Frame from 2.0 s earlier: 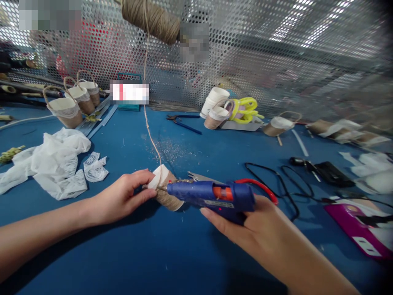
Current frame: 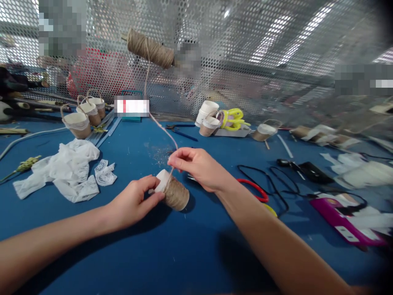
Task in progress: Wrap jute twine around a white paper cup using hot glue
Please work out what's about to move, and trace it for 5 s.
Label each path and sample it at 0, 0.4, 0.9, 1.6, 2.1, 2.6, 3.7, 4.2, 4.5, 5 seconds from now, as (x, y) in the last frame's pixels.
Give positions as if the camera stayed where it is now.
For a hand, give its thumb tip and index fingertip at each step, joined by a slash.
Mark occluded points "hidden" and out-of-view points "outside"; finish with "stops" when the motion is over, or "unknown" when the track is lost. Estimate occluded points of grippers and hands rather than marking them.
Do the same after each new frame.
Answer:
twine-wrapped white paper cup: (173, 191) (174, 198) (179, 202) (180, 202) (177, 198) (170, 197) (173, 196) (170, 191) stops
blue hot glue gun: hidden (191, 155) (191, 155) (191, 155) (191, 155) (191, 155) (191, 155) (190, 154) (189, 154) (196, 145)
jute twine strand: (158, 125) (175, 120) (174, 122) (172, 122) (169, 119) (166, 123) (157, 126) stops
left hand: (162, 193)/(161, 198) (166, 196)/(162, 203) (167, 201)/(166, 207) (165, 202)/(166, 208) (165, 201)/(167, 205) (172, 201)/(166, 200) (168, 196)/(165, 204) (164, 191)/(161, 198) (164, 189)/(160, 196) (163, 187)/(160, 195)
right hand: (165, 160)/(167, 164) (180, 170)/(185, 175) (178, 172)/(180, 176) (175, 174)/(176, 180) (177, 169)/(183, 179) (169, 180)/(174, 188) (198, 155)/(193, 155) (193, 159)/(197, 156) (198, 161)/(197, 159) (201, 157)/(201, 148)

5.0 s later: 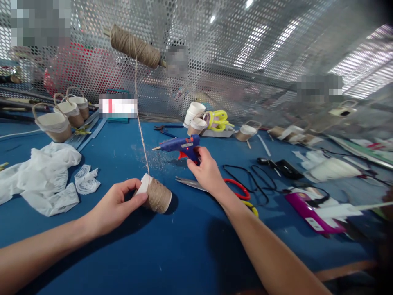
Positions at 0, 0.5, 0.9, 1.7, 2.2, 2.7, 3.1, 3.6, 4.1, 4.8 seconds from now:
blue hot glue gun: (183, 147) (192, 152) (204, 172) (197, 191) (198, 195) (199, 198) (201, 197) (201, 196) (202, 192) (203, 189)
right hand: (189, 159)/(189, 150) (185, 165)/(185, 157) (190, 185)/(188, 188) (186, 201)/(186, 203) (184, 209)/(185, 209) (186, 211)/(189, 214) (187, 210)/(188, 206) (188, 211)/(191, 208) (189, 207)/(196, 210) (191, 201)/(196, 210)

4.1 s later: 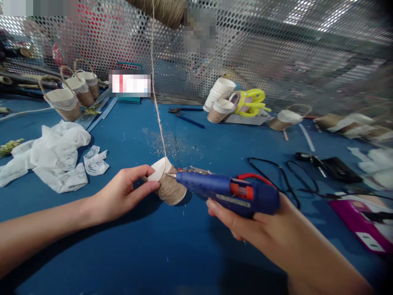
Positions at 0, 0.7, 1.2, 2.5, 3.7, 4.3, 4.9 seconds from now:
right hand: (207, 205)/(215, 210) (212, 199)/(217, 210) (212, 206)/(217, 211) (214, 198)/(221, 210) (213, 195)/(218, 204) (213, 195)/(220, 208) (213, 198)/(217, 208)

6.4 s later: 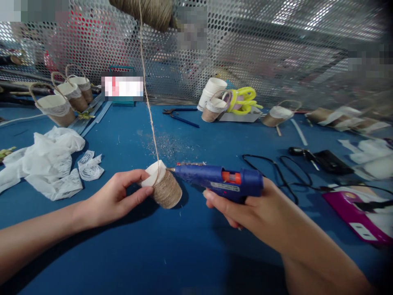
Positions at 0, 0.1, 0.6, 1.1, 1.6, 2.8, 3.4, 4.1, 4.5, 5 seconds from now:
twine-wrapped white paper cup: (163, 185) (163, 185) (161, 185) (163, 184) (163, 184) (162, 187) (171, 202) (174, 203) (174, 203) (175, 197)
blue hot glue gun: (222, 181) (222, 182) (220, 195) (222, 182) (218, 155) (190, 142) stops
jute twine strand: (149, 107) (149, 107) (149, 107) (149, 107) (149, 107) (165, 104) (174, 105) (171, 104) (168, 103) (168, 102)
left hand: (151, 188)/(151, 193) (150, 188)/(151, 192) (151, 187)/(150, 192) (151, 187)/(150, 192) (152, 188)/(150, 194) (153, 187)/(152, 192) (157, 205)/(158, 209) (156, 208)/(157, 213) (156, 210)/(154, 216) (158, 215)/(160, 201)
right hand: (203, 194)/(211, 204) (203, 194)/(210, 204) (200, 208)/(203, 212) (203, 194)/(211, 206) (203, 165)/(215, 176) (172, 175)/(177, 175) (182, 168)/(185, 170) (177, 170)/(181, 173) (175, 169)/(177, 177) (178, 164)/(179, 174)

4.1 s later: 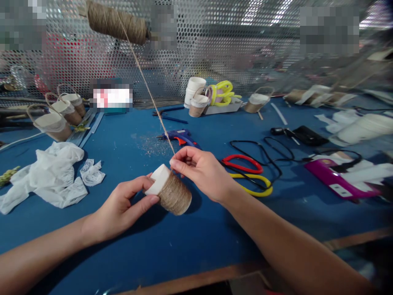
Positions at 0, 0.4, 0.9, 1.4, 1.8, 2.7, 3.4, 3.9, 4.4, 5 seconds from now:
twine-wrapped white paper cup: (171, 190) (171, 190) (171, 185) (158, 185) (150, 185) (170, 195) (184, 225) (183, 226) (166, 185) (165, 181)
jute twine strand: (155, 107) (153, 106) (153, 105) (147, 108) (143, 111) (142, 109) (135, 116) (120, 130) (135, 116) (135, 116)
left hand: (156, 196)/(157, 202) (156, 198)/(155, 203) (158, 202)/(159, 191) (162, 199)/(160, 193) (157, 190)/(154, 193) (160, 200)/(156, 207) (171, 228)/(163, 236) (171, 223)/(160, 227) (157, 191)/(156, 197) (154, 185)/(153, 191)
right hand: (169, 161)/(173, 164) (167, 161)/(170, 168) (170, 157)/(173, 166) (164, 170)/(166, 174) (158, 180)/(157, 183) (199, 122)/(195, 123) (137, 115)/(124, 115) (144, 157)/(133, 152) (184, 143)/(187, 143) (188, 151)/(188, 146)

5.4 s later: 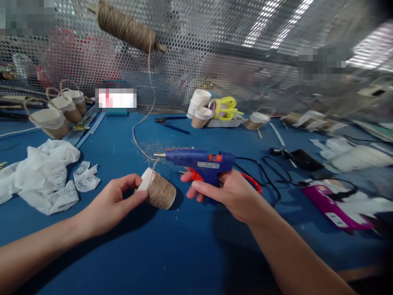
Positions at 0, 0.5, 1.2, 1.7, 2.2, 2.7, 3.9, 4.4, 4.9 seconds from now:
blue hot glue gun: (203, 163) (207, 192) (207, 200) (208, 200) (209, 195) (210, 189) (206, 200) (210, 192) (205, 186)
left hand: (149, 191)/(143, 200) (150, 188)/(147, 197) (150, 189)/(156, 185) stops
right hand: (191, 183)/(186, 178) (189, 203)/(203, 216) (189, 208)/(199, 216) (189, 209)/(196, 217) (194, 202)/(206, 217) (191, 202)/(204, 217) (189, 205)/(201, 219) (191, 203)/(202, 214) (190, 196)/(191, 202)

